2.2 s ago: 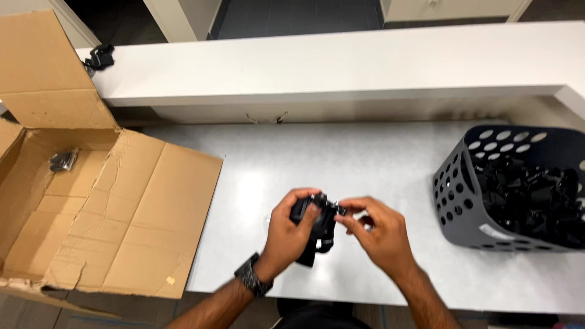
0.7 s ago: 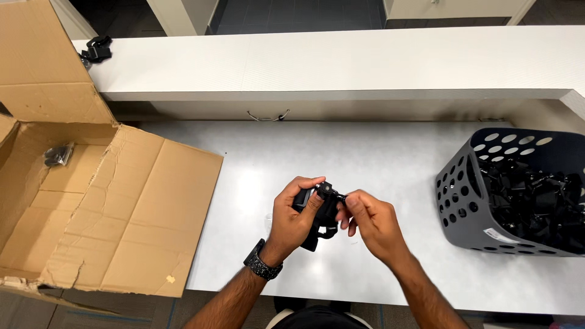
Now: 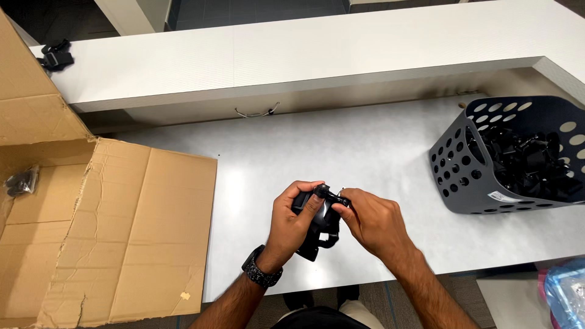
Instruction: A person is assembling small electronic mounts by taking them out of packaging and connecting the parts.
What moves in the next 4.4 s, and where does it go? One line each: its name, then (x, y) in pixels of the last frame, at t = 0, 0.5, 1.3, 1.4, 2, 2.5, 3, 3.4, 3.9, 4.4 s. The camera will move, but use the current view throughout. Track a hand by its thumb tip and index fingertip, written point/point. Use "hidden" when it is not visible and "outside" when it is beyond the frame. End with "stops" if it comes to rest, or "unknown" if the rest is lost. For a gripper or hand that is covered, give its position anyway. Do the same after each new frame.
black strap mount with thumbscrew: (318, 218) (363, 223) (399, 218) (399, 221) (387, 220) (362, 204) (345, 216) (337, 221) (345, 213) (345, 213)
black phone clamp: (400, 212) (400, 212) (400, 212) (400, 212) (400, 212) (400, 212) (385, 215) (371, 206) (355, 199) (347, 194)
narrow clear plastic bag: (400, 212) (400, 212) (400, 212) (400, 212) (400, 212) (400, 212) (383, 213) (369, 205) (353, 198) (346, 193)
left hand: (320, 192)/(323, 184) (345, 197)/(346, 186) (363, 197)/(363, 186) (361, 199)/(362, 187) (356, 199)/(357, 188) (338, 204)/(336, 192) (336, 220)/(332, 214) (331, 228)/(326, 217) (345, 208)/(334, 197) (328, 202)/(329, 199)
right hand: (336, 203)/(344, 198) (359, 207)/(366, 208) (379, 204)/(381, 217) (379, 201)/(379, 222) (376, 200)/(381, 225) (388, 195)/(384, 202) (385, 229)/(391, 222) (368, 223)/(375, 217) (355, 219)/(360, 210) (348, 209)/(352, 202)

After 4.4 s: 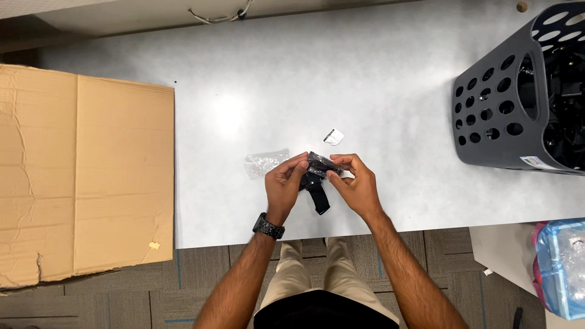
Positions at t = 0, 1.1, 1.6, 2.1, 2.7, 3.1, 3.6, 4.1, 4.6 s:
black phone clamp: (324, 165) (322, 172) (325, 176) (324, 173) (322, 174) (322, 176) (322, 175) (321, 177) (317, 167)
left hand: (305, 163)/(306, 158) (314, 171)/(316, 165) (322, 178)/(315, 162) (320, 173)/(320, 170) (319, 173)/(319, 174) (320, 174)/(319, 175) (323, 173)/(321, 164) (319, 169)/(318, 170) (303, 156)/(308, 158)
right hand: (329, 173)/(335, 164) (328, 172)/(325, 164) (336, 169)/(333, 166) (333, 172)/(332, 168) (325, 178)/(323, 169) (324, 176)/(323, 172) (333, 168)/(330, 165) (328, 167)/(323, 164) (333, 158)/(329, 158)

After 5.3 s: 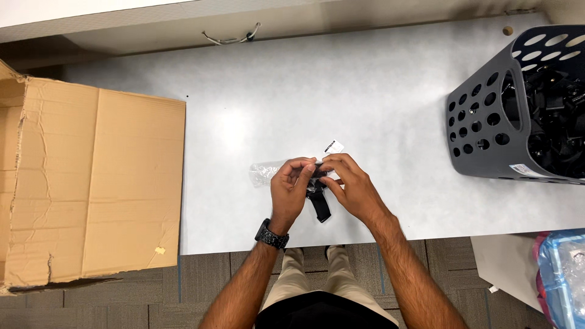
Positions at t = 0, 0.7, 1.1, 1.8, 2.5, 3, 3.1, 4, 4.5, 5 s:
black strap mount with thumbscrew: (316, 195) (316, 195) (316, 195) (316, 195) (316, 195) (316, 195) (316, 195) (316, 195) (316, 195) (320, 167)
black phone clamp: (318, 171) (318, 168) (318, 173) (316, 173) (321, 175) (320, 164) (319, 163) (347, 171) (347, 176) (349, 187)
narrow clear plastic bag: (318, 171) (317, 169) (316, 174) (315, 173) (315, 177) (308, 165) (307, 165) (279, 161) (273, 138) (273, 138)
left hand: (311, 165)/(311, 164) (300, 175)/(300, 166) (297, 178)/(296, 168) (293, 179)/(289, 168) (294, 170)/(296, 164) (284, 160)/(282, 155) (282, 162)/(281, 157) (276, 173)/(268, 163) (291, 214)/(292, 208) (318, 191)/(307, 177)
right hand: (323, 179)/(319, 165) (328, 177)/(336, 172) (339, 170)/(333, 162) (331, 183)/(330, 166) (335, 182)/(337, 169) (334, 175)/(336, 161) (331, 176)/(335, 160) (359, 177)/(361, 168) (363, 178)/(360, 172) (363, 180)/(358, 177)

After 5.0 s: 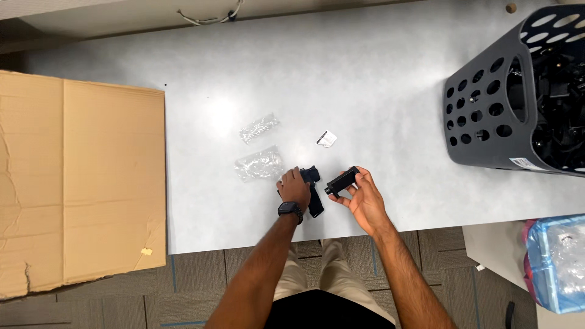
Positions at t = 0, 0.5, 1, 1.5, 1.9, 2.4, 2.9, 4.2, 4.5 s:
black strap mount with thumbscrew: (309, 186) (312, 188) (313, 226) (319, 300) outside hidden hidden hidden hidden
black phone clamp: (342, 182) (353, 197) (341, 206) (344, 204) (362, 209) (372, 198) (365, 192) (339, 199) (339, 213)
left hand: (310, 183)/(298, 169) (306, 186)/(299, 184) (301, 195)/(296, 194) (315, 212)/(301, 200) (289, 203)/(287, 187) (343, 237)/(321, 217) (316, 225)/(295, 201) (313, 242)/(318, 241) (305, 235)/(318, 238)
right hand: (357, 175)/(352, 171) (344, 201)/(356, 179) (333, 213)/(335, 188) (323, 207)/(334, 191) (340, 227)/(342, 202) (343, 221)/(345, 188) (342, 217)/(354, 171) (337, 226)/(343, 199) (345, 231)/(343, 206)

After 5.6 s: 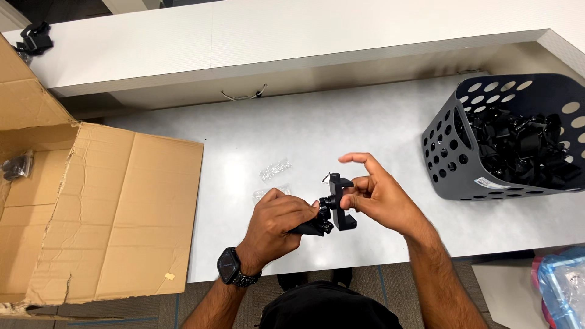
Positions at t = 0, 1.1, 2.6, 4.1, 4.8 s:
black strap mount with thumbscrew: (316, 218) (308, 219) (311, 215) (318, 220) (307, 190)
black phone clamp: (340, 202) (339, 196) (337, 191) (339, 197) (340, 197)
left hand: (312, 214)/(319, 216) (310, 211)/(315, 209) (307, 208)/(314, 212) (312, 210)/(319, 212) (314, 204)/(301, 186)
right hand: (337, 203)/(338, 167) (336, 202)/(323, 186) (341, 202)/(341, 162) (324, 194)/(322, 180) (333, 205)/(333, 182)

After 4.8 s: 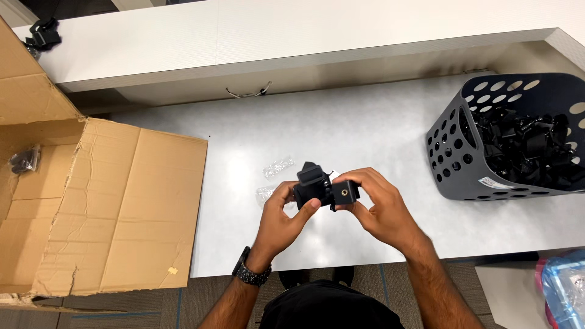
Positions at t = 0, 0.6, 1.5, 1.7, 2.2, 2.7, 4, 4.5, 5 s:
black strap mount with thumbscrew: (311, 186) (313, 208) (306, 201) (301, 196) (308, 198) (312, 188) (564, 109) (535, 110) hidden
black phone clamp: (344, 193) (341, 208) (337, 203) (333, 198) (342, 204) (342, 185) (576, 119) hidden hidden
left hand: (317, 200)/(305, 182) (333, 209)/(325, 183) (322, 200)/(320, 195) (325, 205)/(314, 191) (333, 203)/(321, 189) (335, 195)/(323, 179) (500, 200)/(496, 175) (500, 202)/(499, 178) (444, 201)/(452, 182)
right hand: (337, 201)/(337, 178) (339, 206)/(329, 196) (329, 197)/(327, 191) (337, 190)/(332, 162) (333, 202)/(329, 195) (333, 201)/(334, 177) (565, 119)/(583, 112) (498, 130)/(520, 113) (476, 138)/(476, 126)

